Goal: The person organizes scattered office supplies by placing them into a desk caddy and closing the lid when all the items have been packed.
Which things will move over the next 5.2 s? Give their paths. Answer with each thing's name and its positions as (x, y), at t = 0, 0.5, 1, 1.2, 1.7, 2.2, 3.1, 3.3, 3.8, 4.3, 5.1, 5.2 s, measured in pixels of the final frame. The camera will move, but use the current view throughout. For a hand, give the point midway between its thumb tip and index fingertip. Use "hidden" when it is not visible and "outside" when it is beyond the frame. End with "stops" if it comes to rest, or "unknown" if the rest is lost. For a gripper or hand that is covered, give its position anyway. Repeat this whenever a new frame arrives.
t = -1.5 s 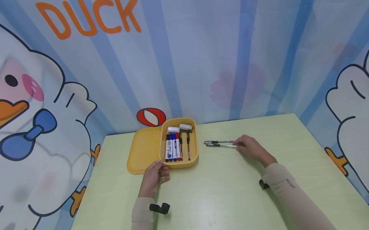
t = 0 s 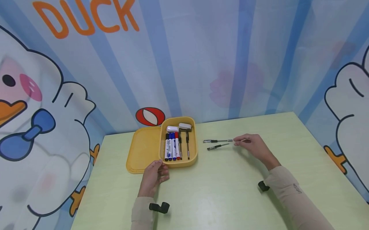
clear pen with black grip: (225, 145) (225, 144) (225, 144) (225, 144) (224, 141) (221, 138) (210, 139) (206, 138) (202, 138) (200, 136) (192, 134) (190, 134)
right hand: (231, 139) (230, 141) (231, 141) (231, 141) (231, 139) (230, 136) (219, 137) (216, 136) (211, 136) (207, 135) (195, 133) (192, 133)

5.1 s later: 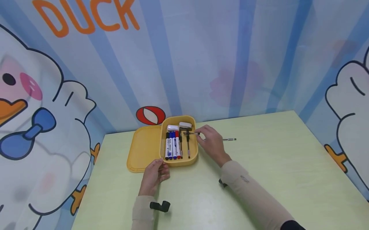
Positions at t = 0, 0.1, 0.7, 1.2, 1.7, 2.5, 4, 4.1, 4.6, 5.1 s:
clear pen with black grip: (192, 133) (191, 133) (184, 143) stops
right hand: (195, 132) (193, 132) (184, 144) (194, 138) (201, 140) (220, 139) (226, 138) (226, 138) (226, 138) (226, 135)

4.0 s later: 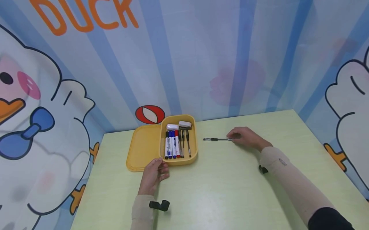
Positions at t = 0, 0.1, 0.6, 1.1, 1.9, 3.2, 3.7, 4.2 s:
clear pen with black grip: (220, 139) (220, 139) (221, 139) (220, 134) (214, 135) (193, 138) (186, 139) (182, 139)
right hand: (226, 137) (226, 138) (226, 137) (226, 134) (221, 137) (202, 140) (196, 141) (192, 142)

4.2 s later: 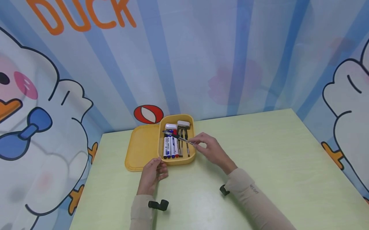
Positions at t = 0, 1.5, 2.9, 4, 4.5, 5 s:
clear pen with black grip: (180, 139) (193, 136) (188, 144) stops
left hand: (164, 156) (164, 156) (164, 156) (156, 160) (142, 161) (128, 161)
right hand: (190, 141) (193, 138) (198, 138) (206, 140) (205, 147) (192, 158)

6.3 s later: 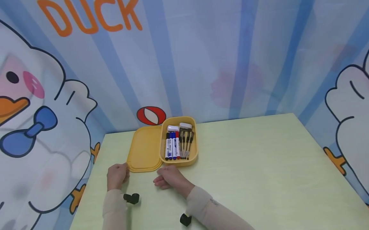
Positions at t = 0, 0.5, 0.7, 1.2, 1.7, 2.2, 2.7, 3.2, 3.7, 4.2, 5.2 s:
yellow plastic lid: (145, 149) (145, 148) (145, 148) (145, 149) (143, 153) (140, 154) (137, 155) (137, 149) (154, 140) (172, 134) (188, 132)
left hand: (131, 162) (133, 163) (133, 164) (132, 167) (130, 170) (127, 169) (121, 169) (121, 164) (139, 157) (155, 152) (170, 147)
right hand: (158, 169) (157, 167) (159, 166) (160, 166) (160, 165) (157, 164) (154, 164) (155, 161) (171, 151) (188, 148) (204, 146)

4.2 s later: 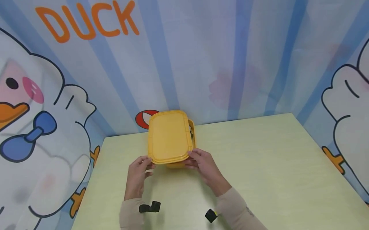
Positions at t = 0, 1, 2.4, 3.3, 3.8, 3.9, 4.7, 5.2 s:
yellow plastic lid: (170, 136) (186, 133) (191, 130) (192, 130) (193, 138) (193, 137) (187, 136) (187, 135)
left hand: (154, 154) (169, 149) (192, 138) (199, 134) (191, 133) (189, 132) (175, 133) (166, 143)
right hand: (186, 149) (202, 147) (202, 140) (197, 143) (198, 144) (202, 144) (202, 154) (206, 148)

